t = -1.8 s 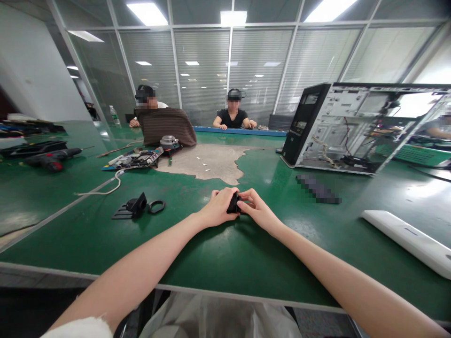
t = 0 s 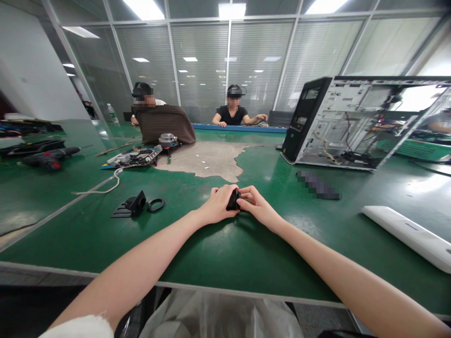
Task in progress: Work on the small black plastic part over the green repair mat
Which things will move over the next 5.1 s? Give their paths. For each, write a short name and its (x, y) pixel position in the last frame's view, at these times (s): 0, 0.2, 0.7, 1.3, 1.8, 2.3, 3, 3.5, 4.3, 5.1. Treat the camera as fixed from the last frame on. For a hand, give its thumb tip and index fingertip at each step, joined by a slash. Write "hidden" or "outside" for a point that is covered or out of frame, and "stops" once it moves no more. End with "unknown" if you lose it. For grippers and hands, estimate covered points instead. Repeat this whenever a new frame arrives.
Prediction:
right hand: (238, 200)/(240, 194) (239, 201)/(240, 193) (239, 203)/(241, 184) (239, 203)/(241, 179) (239, 202)/(242, 180) (240, 199)/(242, 197) (238, 201)/(238, 193) stops

